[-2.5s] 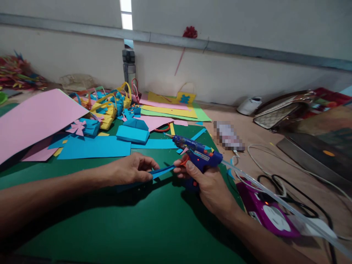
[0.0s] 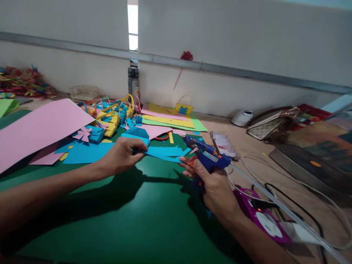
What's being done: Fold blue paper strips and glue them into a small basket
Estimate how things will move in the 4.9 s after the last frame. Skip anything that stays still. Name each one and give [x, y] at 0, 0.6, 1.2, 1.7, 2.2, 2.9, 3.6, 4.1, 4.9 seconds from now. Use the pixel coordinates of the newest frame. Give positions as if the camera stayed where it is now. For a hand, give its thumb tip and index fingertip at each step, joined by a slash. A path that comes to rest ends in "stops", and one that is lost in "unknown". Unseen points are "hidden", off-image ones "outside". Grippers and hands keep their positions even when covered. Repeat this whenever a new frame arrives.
blue hot glue gun: [208, 157] [198, 163] [200, 161] [192, 164] [190, 166] [181, 163] [183, 162] [174, 166] [167, 169]
long folded blue paper strip: [159, 156] [151, 153] [139, 139] [146, 170] [147, 170] [148, 168] [147, 168] [147, 170] [144, 170]
left hand: [145, 153]/[147, 153] [158, 157]/[159, 163] [132, 142]/[129, 145] [141, 168]/[141, 171] [139, 170]/[149, 170] [138, 172]/[151, 169] [138, 171]/[149, 169] [138, 172]/[150, 170] [133, 172]/[143, 172]
right hand: [193, 157]/[188, 155] [189, 161]/[179, 164] [188, 161]/[182, 161] [179, 171]/[176, 168] [182, 176]/[185, 179] [175, 173]/[180, 173] [176, 172]/[179, 171] [168, 177]/[169, 173] [162, 182]/[162, 177]

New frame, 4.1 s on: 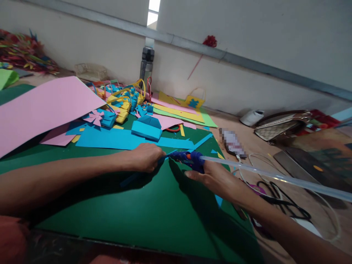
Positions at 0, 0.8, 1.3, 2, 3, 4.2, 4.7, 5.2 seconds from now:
blue hot glue gun: [191, 160] [185, 162] [178, 165] [221, 146] [192, 146] [193, 148] [190, 148] [190, 149]
long folded blue paper strip: [161, 161] [157, 161] [159, 160] [164, 160] [167, 159] [167, 159] [169, 158] [161, 163]
left hand: [152, 162]/[162, 161] [147, 162]/[156, 162] [148, 161]/[154, 163] [149, 163]/[156, 162] [157, 167]/[165, 163] [155, 168]/[164, 164] [154, 166]/[162, 162] [142, 170]/[142, 174]
right hand: [185, 170]/[184, 166] [180, 175]/[177, 169] [173, 182]/[177, 179] [204, 147]/[201, 149] [181, 143]/[179, 145] [184, 143]/[181, 145] [179, 148]/[176, 147] [179, 148]/[175, 146]

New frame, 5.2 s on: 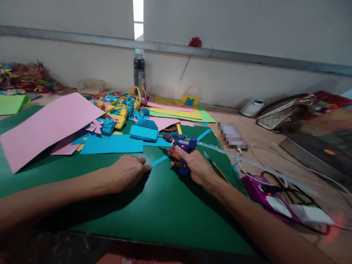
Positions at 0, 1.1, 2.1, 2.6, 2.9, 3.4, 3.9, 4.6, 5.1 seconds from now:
blue hot glue gun: [184, 145] [190, 172] [179, 172] [172, 180] [169, 182] [164, 188] [175, 176] [196, 162] [184, 145]
left hand: [141, 170]/[142, 174] [143, 170]/[142, 174] [145, 171]/[147, 175] [144, 171]/[146, 175] [144, 171]/[145, 175] [145, 171]/[145, 175] [144, 171]/[145, 175] [144, 171]/[146, 176] [150, 176]/[148, 178]
right hand: [173, 145]/[171, 144] [181, 184]/[188, 192] [173, 187]/[193, 188] [166, 196]/[183, 196] [164, 199]/[179, 199] [158, 207]/[172, 205] [170, 192]/[179, 192] [188, 174]/[204, 183] [174, 145]/[171, 150]

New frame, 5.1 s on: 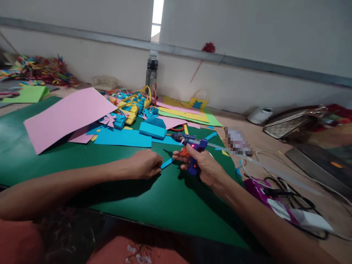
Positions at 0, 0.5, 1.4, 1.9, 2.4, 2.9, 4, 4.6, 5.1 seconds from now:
blue hot glue gun: [193, 144] [190, 147] [190, 146] [189, 147] [195, 146] [231, 132] [215, 141] [217, 146] [217, 146]
long folded blue paper strip: [168, 162] [169, 162] [166, 163] [167, 163] [178, 155] [177, 161] [182, 161] stops
left hand: [158, 169]/[155, 172] [159, 160]/[170, 160] [146, 170]/[160, 174] [131, 182]/[141, 186] [168, 189]/[175, 166] [149, 199]/[163, 180] [172, 173]/[175, 163] [173, 172]/[169, 170] [174, 164]/[176, 163]
right hand: [183, 143]/[180, 147] [180, 147]/[178, 149] [179, 147]/[177, 148] [179, 148]/[177, 149] [184, 145]/[182, 147] [218, 129]/[215, 133] [219, 149]/[221, 144] [182, 163]/[181, 162] [178, 160]/[178, 161]

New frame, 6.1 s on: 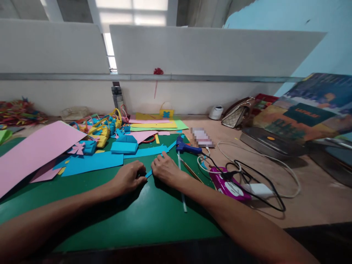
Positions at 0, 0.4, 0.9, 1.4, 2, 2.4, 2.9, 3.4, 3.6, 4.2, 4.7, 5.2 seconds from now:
long folded blue paper strip: [149, 174] [132, 183] [133, 163] [136, 156] [136, 158] [136, 158] [137, 158] [137, 153] [138, 162] [132, 164] [133, 166] [136, 160]
left hand: [143, 177]/[143, 176] [140, 163]/[143, 163] [119, 147]/[121, 149] [128, 240]/[145, 194] [133, 219]/[142, 180] [121, 216]/[122, 179] [112, 205]/[110, 176] [97, 185]/[103, 175] [124, 169]/[127, 177] [139, 160]/[134, 173] [132, 149]/[134, 156] [113, 134]/[117, 139]
right hand: [156, 167]/[155, 168] [152, 175]/[150, 172] [156, 165]/[155, 168] [155, 159]/[155, 161] [155, 160]/[154, 162] [153, 160]/[150, 161] [152, 161]/[147, 158] [151, 158]/[146, 154] [152, 161]/[146, 162] [140, 170]/[145, 178] [139, 172]/[145, 186] [140, 167]/[145, 181]

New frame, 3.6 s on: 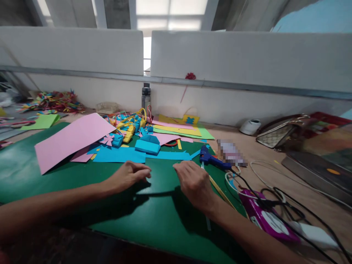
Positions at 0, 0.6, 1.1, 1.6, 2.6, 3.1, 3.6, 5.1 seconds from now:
long folded blue paper strip: [168, 167] [161, 168] [164, 171] [166, 165] [176, 172] [181, 165] [185, 157] [151, 177]
left hand: [150, 170]/[150, 178] [165, 164]/[158, 176] [160, 152]/[159, 159] [142, 133]/[144, 139] [173, 181]/[168, 192] [171, 174]/[167, 188] [166, 166]/[161, 178] [184, 162]/[183, 162]
right hand: [178, 168]/[171, 168] [166, 174]/[168, 184] [164, 177]/[169, 192] [166, 171]/[169, 187] [181, 157]/[185, 178] [194, 144]/[199, 158] [204, 136]/[209, 153] [170, 182]/[171, 181]

